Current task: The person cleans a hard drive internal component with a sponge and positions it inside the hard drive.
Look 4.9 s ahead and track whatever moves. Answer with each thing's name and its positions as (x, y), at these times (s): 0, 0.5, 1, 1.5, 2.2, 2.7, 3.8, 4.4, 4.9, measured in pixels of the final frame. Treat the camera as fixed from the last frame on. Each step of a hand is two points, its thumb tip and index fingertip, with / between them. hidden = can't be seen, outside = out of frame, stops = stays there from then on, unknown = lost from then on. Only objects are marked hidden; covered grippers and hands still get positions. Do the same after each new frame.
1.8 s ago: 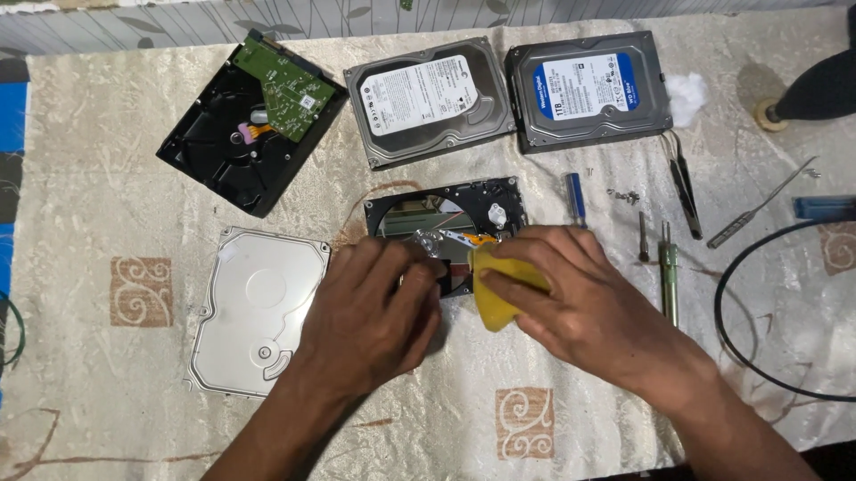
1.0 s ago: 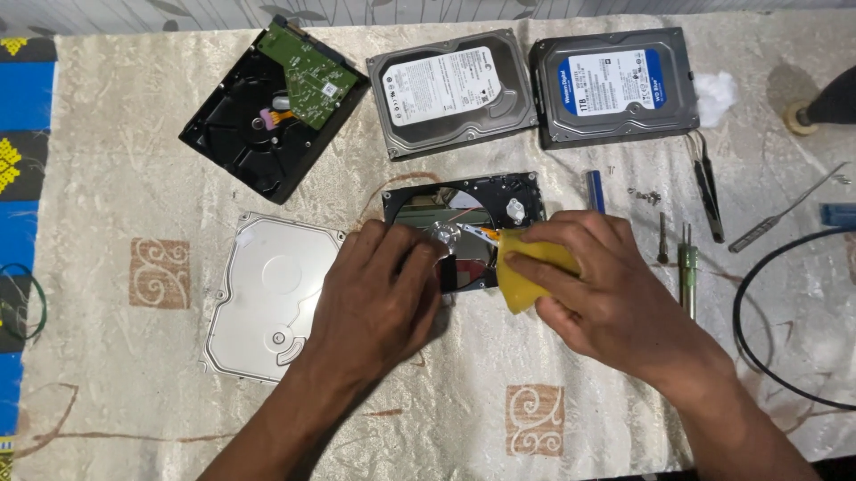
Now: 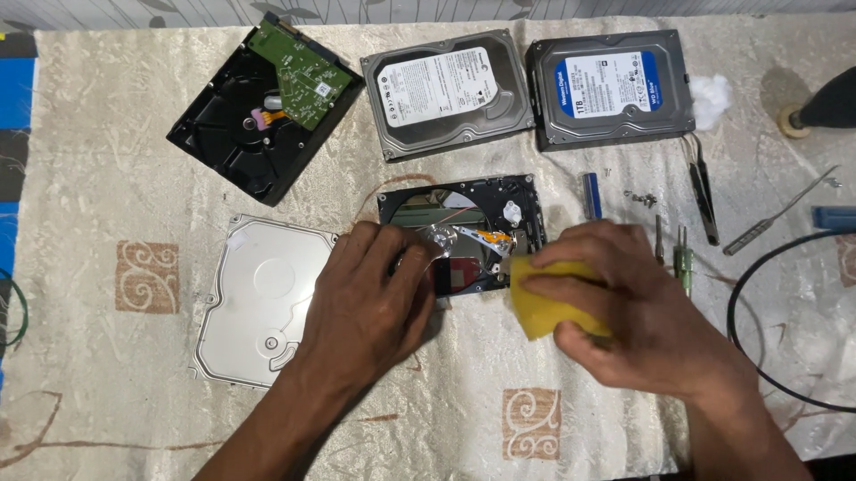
yellow sponge: (552, 297) (552, 271) (527, 285) (524, 292) (553, 258) (535, 273) (558, 276) (546, 288) (557, 284)
right hand: (557, 316)/(528, 287) (552, 299)/(531, 255) (533, 323)/(503, 268) (530, 322)/(496, 276) (554, 290)/(535, 235) (543, 302)/(516, 255) (560, 304)/(541, 256) (554, 303)/(526, 279) (568, 300)/(539, 276)

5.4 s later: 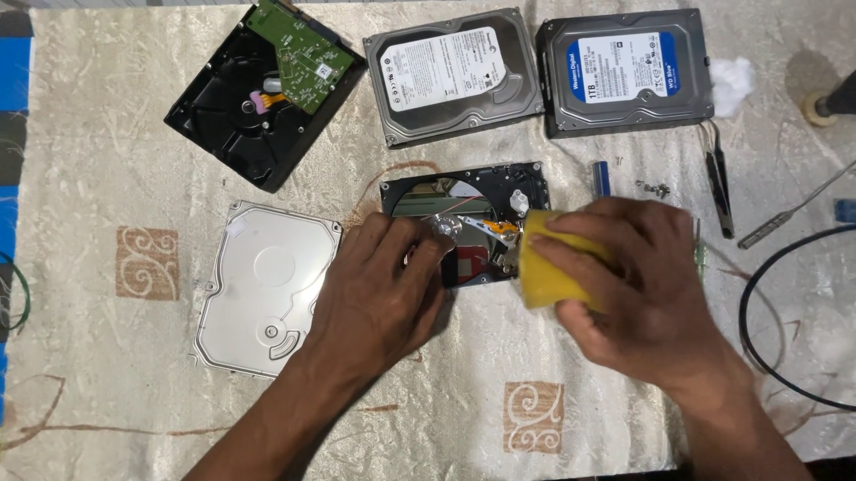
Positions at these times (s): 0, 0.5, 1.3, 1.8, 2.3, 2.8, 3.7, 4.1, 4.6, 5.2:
yellow sponge: (558, 261) (533, 275) (467, 284) (430, 254) (559, 160) (468, 210) (505, 191) (472, 200) (434, 230) (442, 212)
left hand: (440, 277)/(439, 246) (483, 304)/(447, 181) (434, 310)/(414, 174) (439, 313)/(388, 165) (423, 308)/(452, 237) (470, 339)/(465, 283) (472, 321)/(464, 244) (482, 315)/(454, 251) (480, 333)/(465, 261) (475, 339)/(460, 266)
right hand: (571, 280)/(540, 245) (549, 295)/(514, 256) (486, 302)/(460, 257) (439, 267)/(396, 225) (545, 184)/(546, 146) (484, 225)/(450, 191) (495, 202)/(476, 169) (488, 230)/(450, 181) (433, 242)/(412, 212) (464, 212)/(417, 198)

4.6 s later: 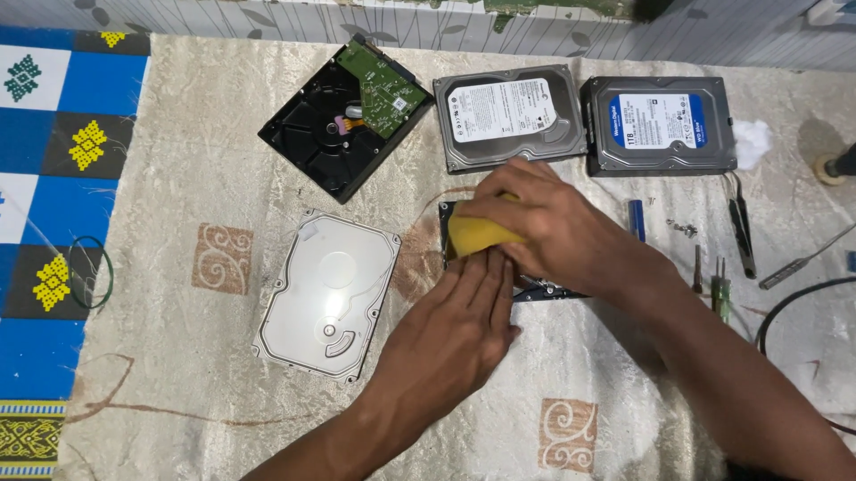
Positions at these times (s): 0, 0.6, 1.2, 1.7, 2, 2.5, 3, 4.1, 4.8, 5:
yellow sponge: (481, 230) (489, 215) (483, 227) (573, 189) (470, 236) (481, 215) (537, 187) (507, 195) (462, 227) (528, 207)
left hand: (519, 325)/(510, 258) (515, 329)/(505, 262) (520, 341)/(507, 261) (512, 320)/(503, 256) (527, 334)/(513, 267) (517, 339)/(514, 270) (516, 326)/(506, 261) (509, 341)/(505, 259) (508, 343)/(497, 277) (508, 352)/(503, 259)
right hand: (479, 241)/(463, 213) (509, 216)/(469, 201) (511, 227)/(469, 223) (582, 205)/(546, 177) (489, 242)/(452, 233) (497, 212)/(456, 212) (542, 200)/(509, 176) (510, 207)/(495, 193) (469, 240)/(449, 225) (563, 216)/(537, 208)

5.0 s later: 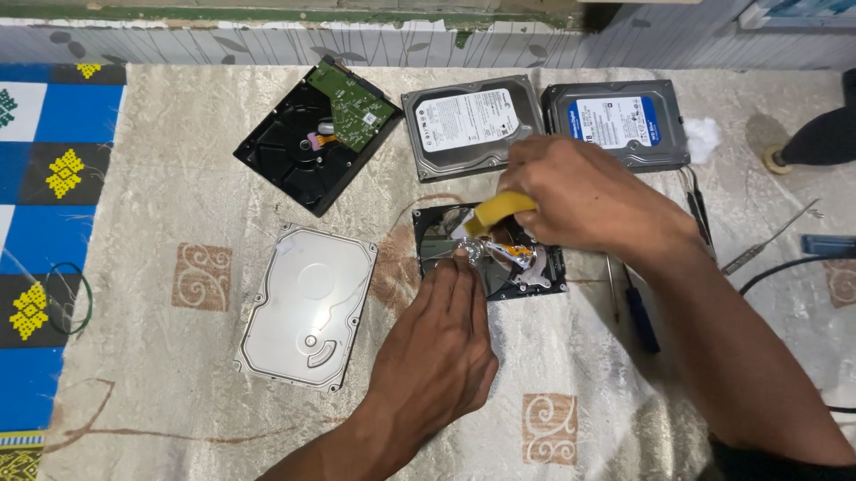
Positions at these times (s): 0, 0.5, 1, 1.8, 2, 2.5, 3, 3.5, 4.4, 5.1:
yellow sponge: (502, 208) (488, 169) (524, 211) (519, 213) (535, 202) (527, 209) (522, 218) (662, 142) (465, 297) (471, 298)
left hand: (491, 347)/(478, 259) (482, 346)/(478, 256) (478, 333)/(477, 259) (478, 330)/(480, 258) (478, 333)/(480, 258) (475, 327)/(480, 262) (481, 328)/(483, 262) (434, 277)/(436, 219) (450, 281)/(468, 236) (428, 276)/(458, 248)
right hand: (534, 214)/(510, 209) (493, 175)/(454, 137) (512, 254)/(485, 241) (493, 239)/(497, 206) (547, 224)/(489, 219) (553, 231)/(485, 227) (500, 247)/(496, 205) (643, 155)/(717, 47) (473, 294)/(459, 276) (489, 307)/(462, 279)

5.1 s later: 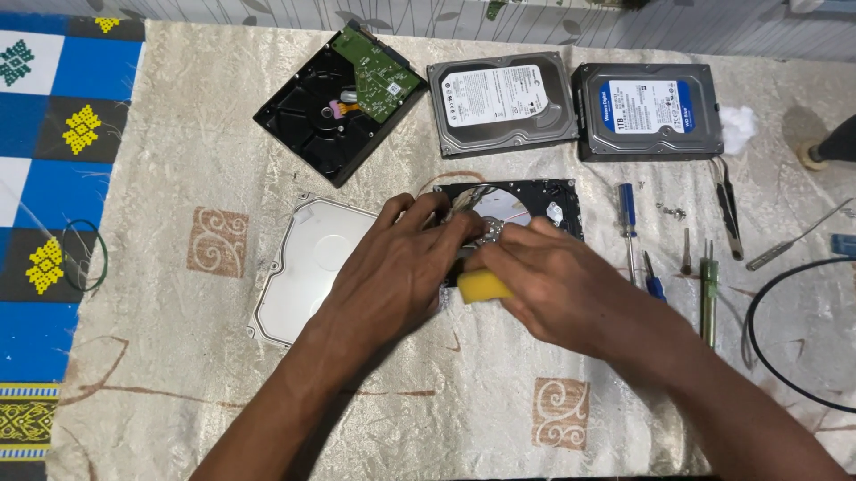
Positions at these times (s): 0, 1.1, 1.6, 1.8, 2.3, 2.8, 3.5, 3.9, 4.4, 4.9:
yellow sponge: (484, 285) (521, 289) (524, 298) (502, 280) (509, 281) (546, 286) (476, 292) (586, 249) (535, 296) (518, 301)
left hand: (443, 259)/(475, 232) (420, 262)/(476, 226) (446, 260)/(473, 232) (448, 258)/(477, 230) (417, 271)/(473, 227) (417, 276)/(475, 227) (468, 271)/(484, 214) (444, 276)/(494, 220) (458, 288)/(499, 221) (464, 284)/(503, 224)
right hand: (501, 295)/(477, 264) (541, 303)/(512, 274) (554, 301)/(512, 268) (524, 289)/(491, 258) (524, 304)/(494, 262) (568, 303)/(535, 269) (494, 276)/(464, 272) (593, 263)/(567, 223) (549, 290)/(524, 278) (524, 286)/(495, 273)

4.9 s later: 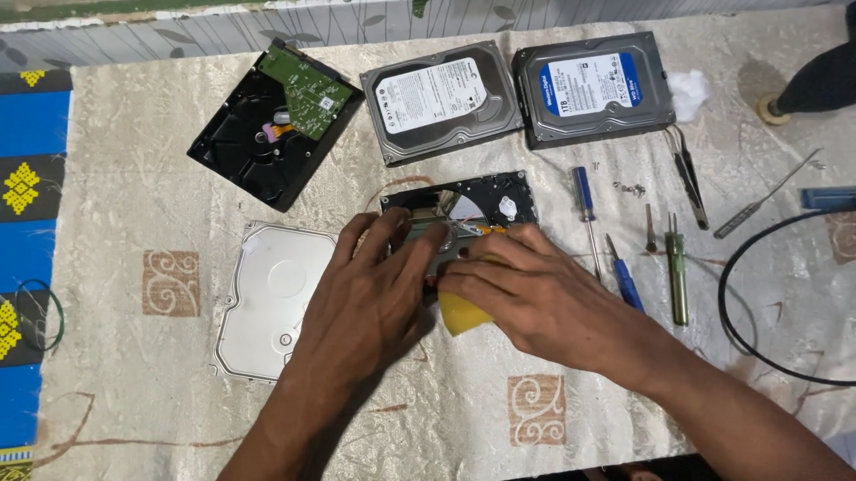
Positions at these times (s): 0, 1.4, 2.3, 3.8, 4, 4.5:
yellow sponge: (467, 305) (783, 123) (771, 156) stops
left hand: (418, 291)/(444, 226) (437, 287)/(457, 252) (439, 284)/(450, 243) (443, 283)/(446, 253) (442, 277)/(446, 255) (437, 278)/(443, 253)
right hand: (479, 286)/(445, 277) (790, 131)/(806, 92) (642, 185)/(646, 164) (643, 172)/(628, 162) (613, 171)/(613, 157) (642, 161)/(639, 153)

